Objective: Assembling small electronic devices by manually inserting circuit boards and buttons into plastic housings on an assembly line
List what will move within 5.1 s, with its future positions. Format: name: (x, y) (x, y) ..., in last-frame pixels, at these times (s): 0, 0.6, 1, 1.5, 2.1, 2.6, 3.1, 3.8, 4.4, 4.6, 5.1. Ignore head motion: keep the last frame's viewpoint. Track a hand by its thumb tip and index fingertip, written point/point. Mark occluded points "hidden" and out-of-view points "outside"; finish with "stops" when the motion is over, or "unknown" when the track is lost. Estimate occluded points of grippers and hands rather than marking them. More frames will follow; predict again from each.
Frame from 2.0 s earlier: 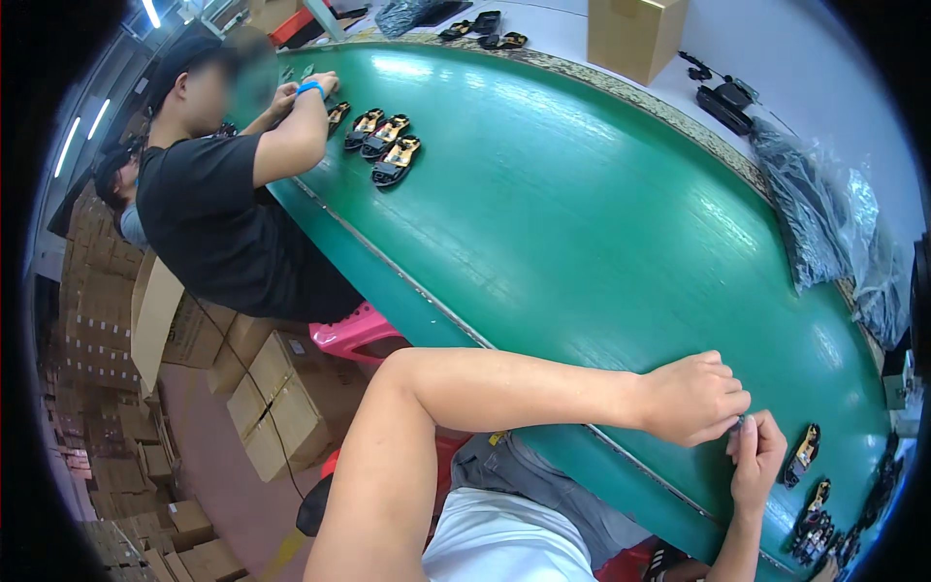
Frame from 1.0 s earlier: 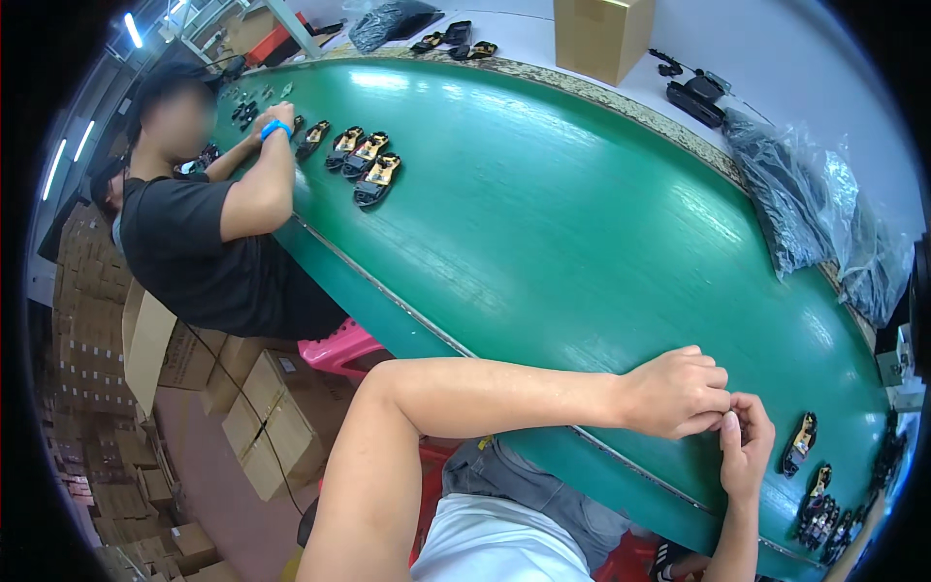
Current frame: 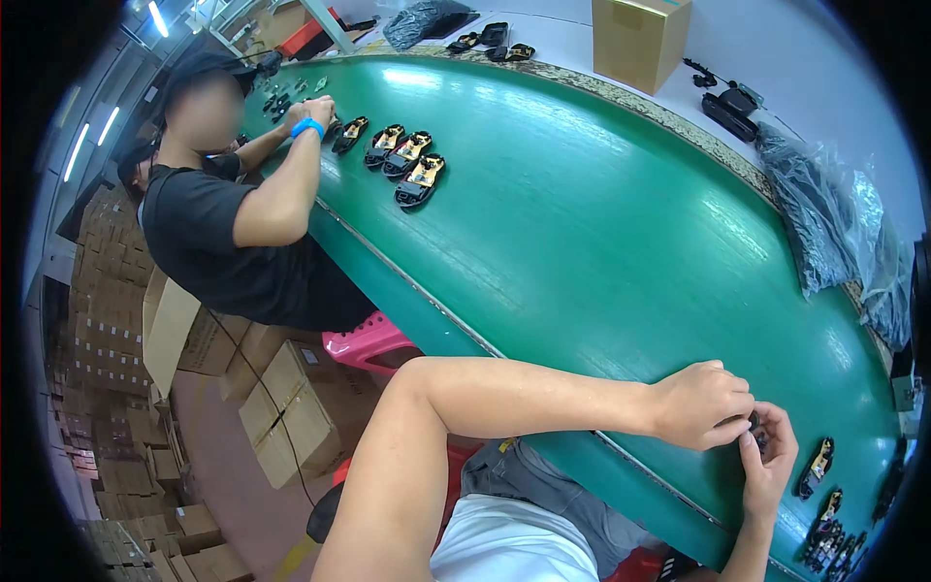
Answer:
right hand: (745, 431)/(753, 408) (758, 422)/(757, 422) (763, 422)/(753, 434) (749, 427)/(745, 435) (746, 428)/(745, 438) (749, 430)/(747, 441) (745, 433)/(748, 431) (749, 430)/(749, 427) (749, 429)/(749, 431) (752, 429)/(752, 433) (754, 427)/(757, 418)

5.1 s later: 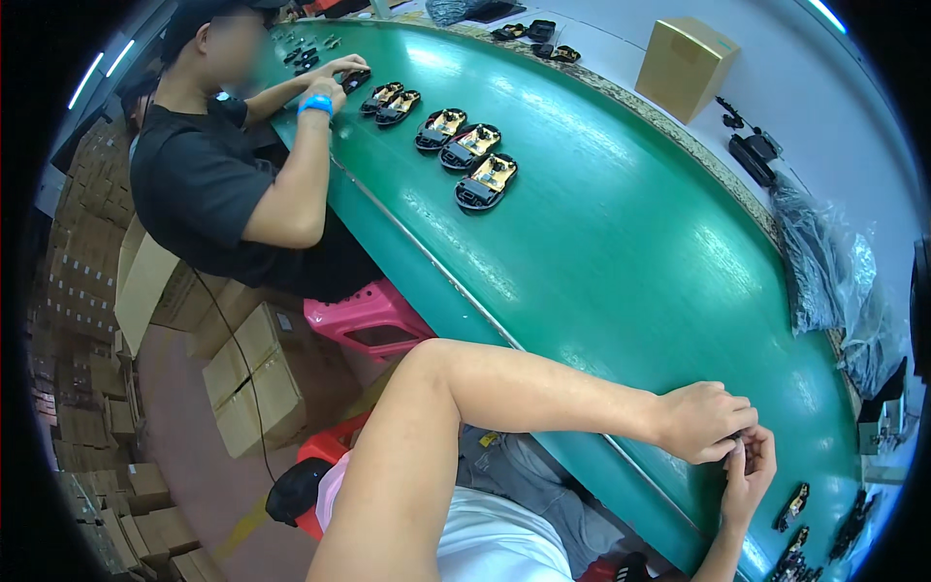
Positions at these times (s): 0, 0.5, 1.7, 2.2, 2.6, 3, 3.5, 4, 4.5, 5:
left hand: (726, 447)/(737, 431) (721, 445)/(741, 428) (710, 453)/(735, 445) (710, 469)/(731, 446) (706, 475)/(722, 455) (710, 472)/(727, 456) (714, 468)/(729, 450) (712, 473)/(734, 452) (704, 469)/(707, 447) (702, 469)/(705, 456)
right hand: (739, 440)/(741, 432) (732, 443)/(744, 427) (724, 452)/(735, 451) (728, 453)/(738, 437) (718, 460)/(731, 440) (725, 454)/(741, 427) (730, 459)/(739, 433) (718, 458)/(720, 451) (826, 378)/(819, 368) (859, 286)/(863, 279)

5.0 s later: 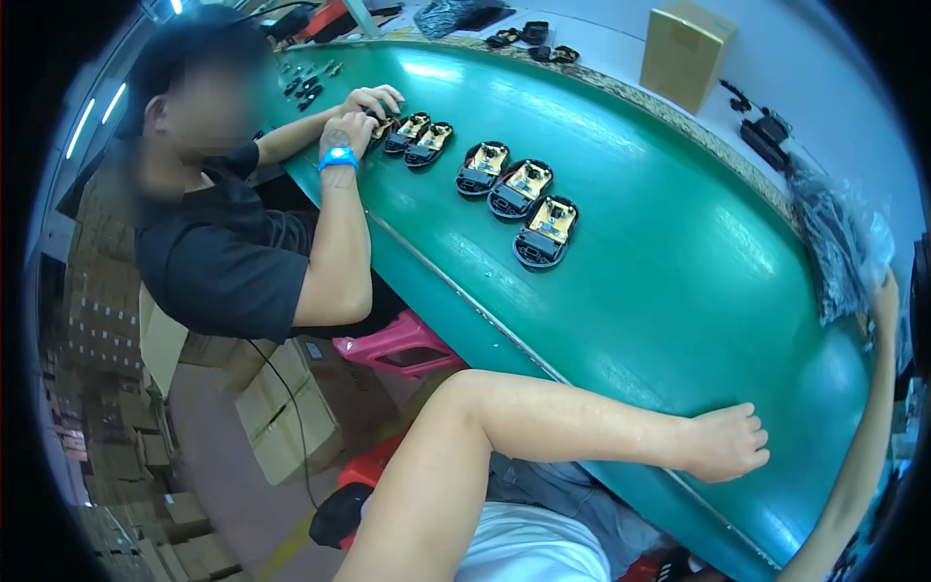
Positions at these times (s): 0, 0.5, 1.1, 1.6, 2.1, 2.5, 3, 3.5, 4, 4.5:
bunch of black scroll wheels: hidden hidden hidden hidden hidden hidden hidden hidden (858, 297) (755, 366)
left hand: (738, 466)/(740, 454) (730, 479)/(739, 459) (728, 494)/(735, 473) (727, 494)/(732, 475) (733, 492)/(738, 474) (721, 508)/(729, 490) (713, 463)/(729, 454) (717, 466)/(732, 456) (733, 443)/(743, 438) (732, 421)/(769, 336)
right hand: (873, 271)/(876, 262) (851, 204)/(857, 200) (839, 197)/(845, 191) (836, 199)/(843, 188) (629, 221)/(622, 180) (552, 215)/(552, 175) (760, 152)/(771, 150) (825, 179)/(829, 182) (884, 284)/(871, 284) (762, 370)/(780, 345)

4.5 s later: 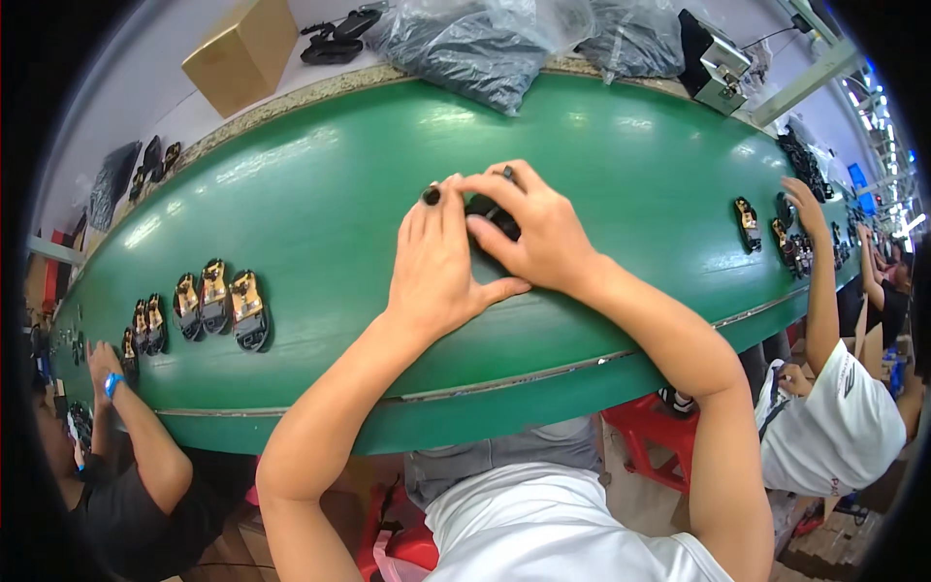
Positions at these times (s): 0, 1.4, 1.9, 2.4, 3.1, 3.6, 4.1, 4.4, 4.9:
clear plastic bag of black parts: (473, 51) (473, 51) (473, 51) (473, 51) (491, 34) (470, 26) (464, 10) (452, 13) (452, 13)
bunch of black scroll wheels: (492, 218) (504, 222) (490, 247) (451, 220) (480, 204) (505, 190) (533, 189) (531, 203) (484, 207)
left hand: (514, 285)/(459, 185) (381, 116)/(364, 114) (491, 283)/(497, 179) (455, 240)/(475, 174) (497, 218)/(501, 192) (528, 232)/(526, 202) (553, 235)/(545, 200) (544, 232)/(533, 188) (346, 280)/(319, 230)
right hand: (473, 223)/(463, 185) (536, 138)/(538, 120) (502, 292)/(514, 179) (460, 257)/(447, 155) (483, 105)/(511, 91) (446, 76)/(473, 35) (453, 45)/(480, 17) (516, 120)/(510, 83) (470, 255)/(455, 161)

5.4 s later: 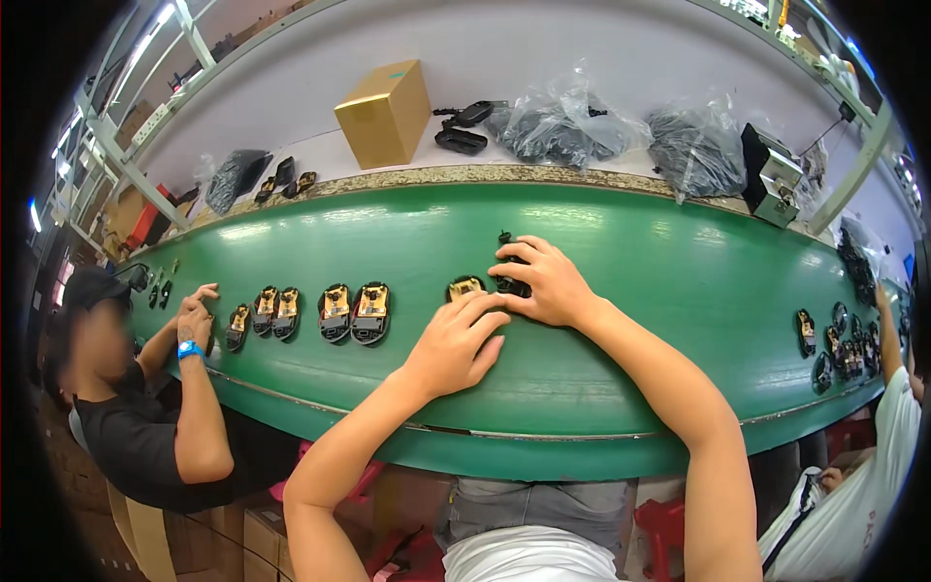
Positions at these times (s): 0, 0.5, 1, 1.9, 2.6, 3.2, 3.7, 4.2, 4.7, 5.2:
bunch of black scroll wheels: (512, 274) (577, 307) (583, 280) (605, 270) stops
black mouse base with circuit board: (465, 295) (493, 321) (493, 321) (507, 320) (547, 352) (553, 353) (555, 357) (551, 359) (555, 358) (562, 355)
black scroll wheel: hidden hidden hidden (563, 303) (543, 322) (548, 322) stops
left hand: (496, 342)/(502, 322) (497, 258)/(499, 215) (495, 244)/(496, 237) (482, 308)/(479, 289) (529, 336)/(527, 300) (538, 327)/(541, 290) (544, 331)/(551, 300) (542, 333)/(549, 312) stops
right hand: (500, 299)/(496, 272) (560, 329)/(559, 299) (563, 296)/(567, 258) (555, 318)/(562, 296) (546, 331)/(545, 310) (555, 333)/(554, 317) (563, 329)/(557, 310) (559, 338)/(554, 320) (563, 331)/(561, 316) (563, 324)/(564, 316)

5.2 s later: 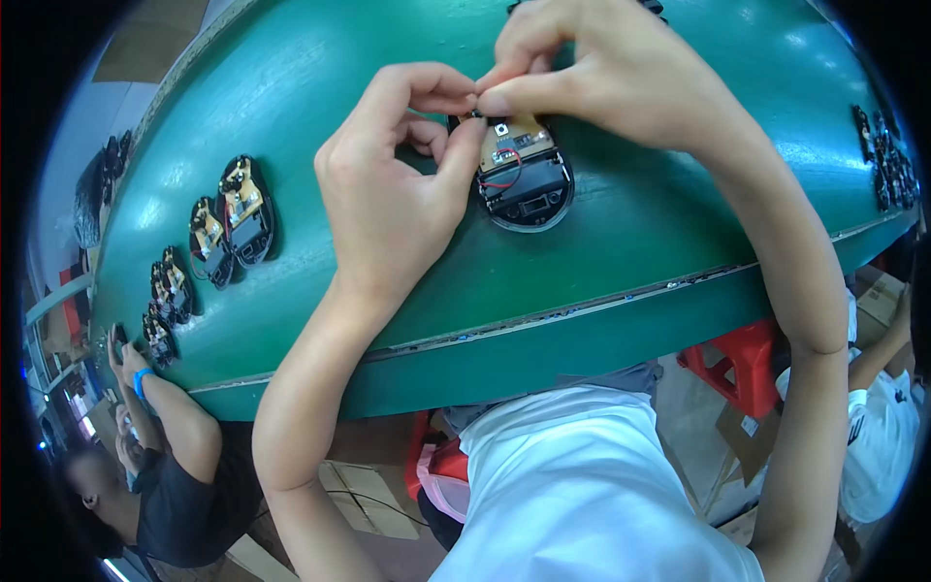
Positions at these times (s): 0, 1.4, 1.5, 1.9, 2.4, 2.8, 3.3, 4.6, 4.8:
black mouse base with circuit board: (247, 211) (437, 183) (439, 184) (467, 179) (475, 180) (482, 185) (490, 191) (508, 178) (520, 179)
black scroll wheel: (483, 106) hidden hidden hidden hidden hidden hidden hidden (595, 99)
black scroll wheel: hidden (505, 66) (490, 73) (490, 86) (433, 141) (437, 136) (448, 128) (505, 66) (506, 111)
left hand: (475, 116)/(464, 86) (382, 155)/(366, 113) (389, 161)/(383, 115) (423, 161)/(416, 129) (431, 155)/(423, 128) (436, 155)/(420, 123) (434, 141)/(429, 115) (451, 148)/(444, 115) (474, 152)/(469, 114)
right hand: (504, 101)/(503, 84) (507, 82)/(493, 48) (506, 91)/(480, 58) (496, 102)/(458, 63) (474, 137)/(444, 105) (464, 136)/(444, 117) (460, 137)/(439, 88) (521, 95)/(480, 41) (520, 123)/(511, 85)

